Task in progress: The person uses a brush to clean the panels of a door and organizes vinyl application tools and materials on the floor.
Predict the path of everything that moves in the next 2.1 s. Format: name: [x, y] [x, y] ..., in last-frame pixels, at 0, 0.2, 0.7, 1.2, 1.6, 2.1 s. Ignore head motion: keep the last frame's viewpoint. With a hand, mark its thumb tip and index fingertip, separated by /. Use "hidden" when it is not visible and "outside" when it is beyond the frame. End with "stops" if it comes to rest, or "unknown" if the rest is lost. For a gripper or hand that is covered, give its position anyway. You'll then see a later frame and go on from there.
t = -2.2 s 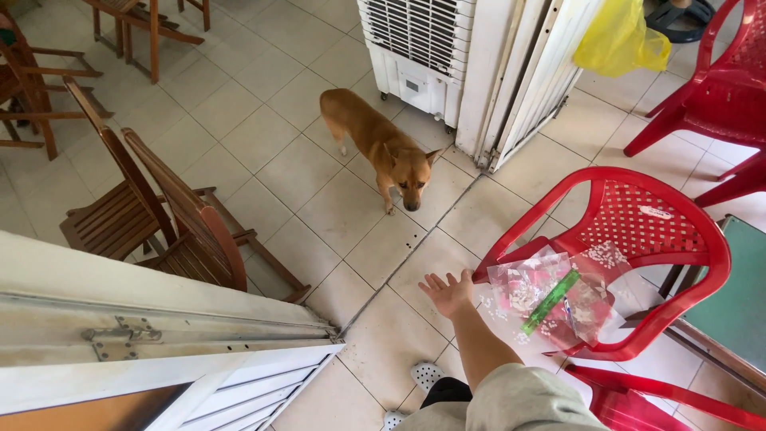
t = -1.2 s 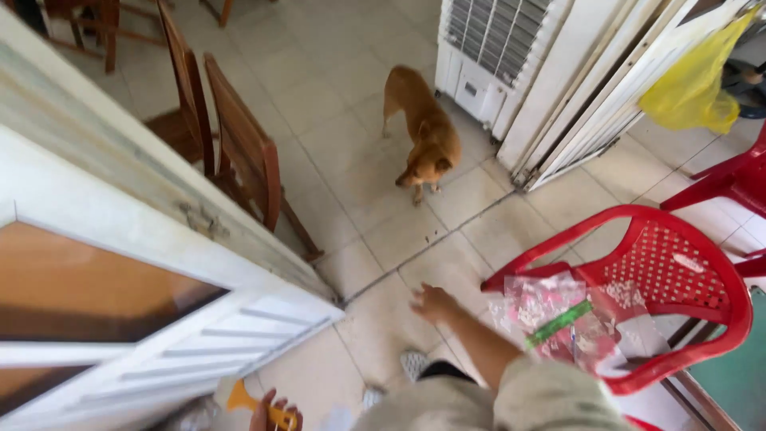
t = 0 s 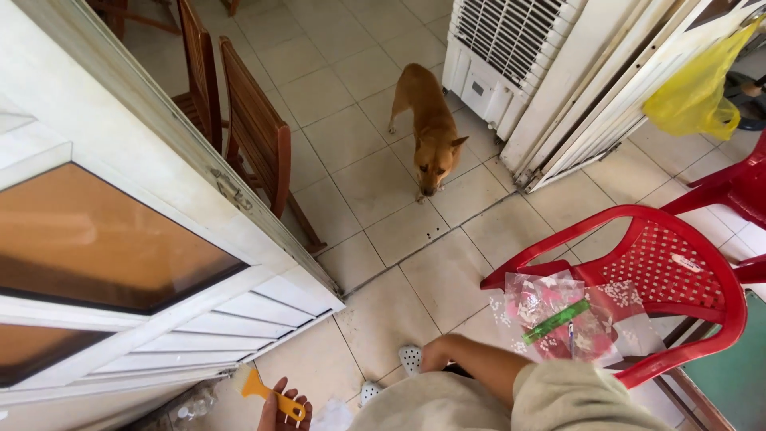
small brush with orange handle: [268, 394] [271, 390] [270, 385] [266, 387] [274, 382] [281, 381]
left hand: [268, 392]/[285, 384] [270, 393]/[285, 386] [274, 384]/[291, 377] [274, 385]/[290, 376] [278, 384]/[295, 376] [288, 382]/[304, 365]
right hand: [415, 370]/[426, 363] [416, 373]/[423, 364] [420, 373]/[428, 366] [455, 286]/[465, 293] [442, 276]/[429, 284] [307, 411]/[286, 385]

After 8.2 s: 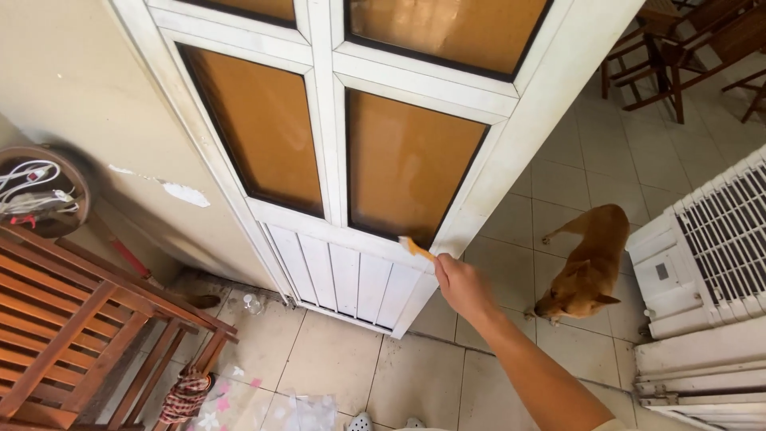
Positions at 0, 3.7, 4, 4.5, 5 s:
small brush with orange handle: [419, 251] [384, 266] [417, 428] outside outside
right hand: [437, 265]/[439, 269] [401, 295]/[405, 309] [431, 421]/[438, 427] outside outside/[323, 430]

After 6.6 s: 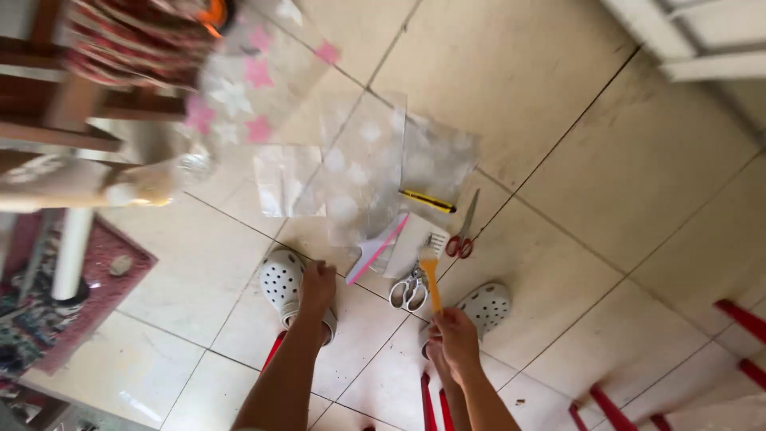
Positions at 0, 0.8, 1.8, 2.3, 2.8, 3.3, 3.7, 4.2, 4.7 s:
small brush with orange handle: [431, 278] [413, 220] [407, 207] [407, 207] hidden hidden hidden hidden hidden
film sheet with pink and white flowers: [249, 86] [249, 86] [249, 86] [249, 86] [370, 257] hidden hidden hidden outside
frosted film sheet with white dots: [361, 165] [341, 177] [311, 174] [311, 174] [311, 174] [311, 174] [311, 174] [311, 174] hidden
left hand: [327, 265]/[328, 264] [305, 239]/[307, 241] [280, 189]/[273, 178] [273, 143]/[265, 125] [263, 336]/[287, 326] unknown
right hand: [434, 311]/[432, 313] [411, 261]/[421, 254] [462, 340]/[458, 340] [466, 342]/[460, 344] [512, 412]/[475, 392] unknown

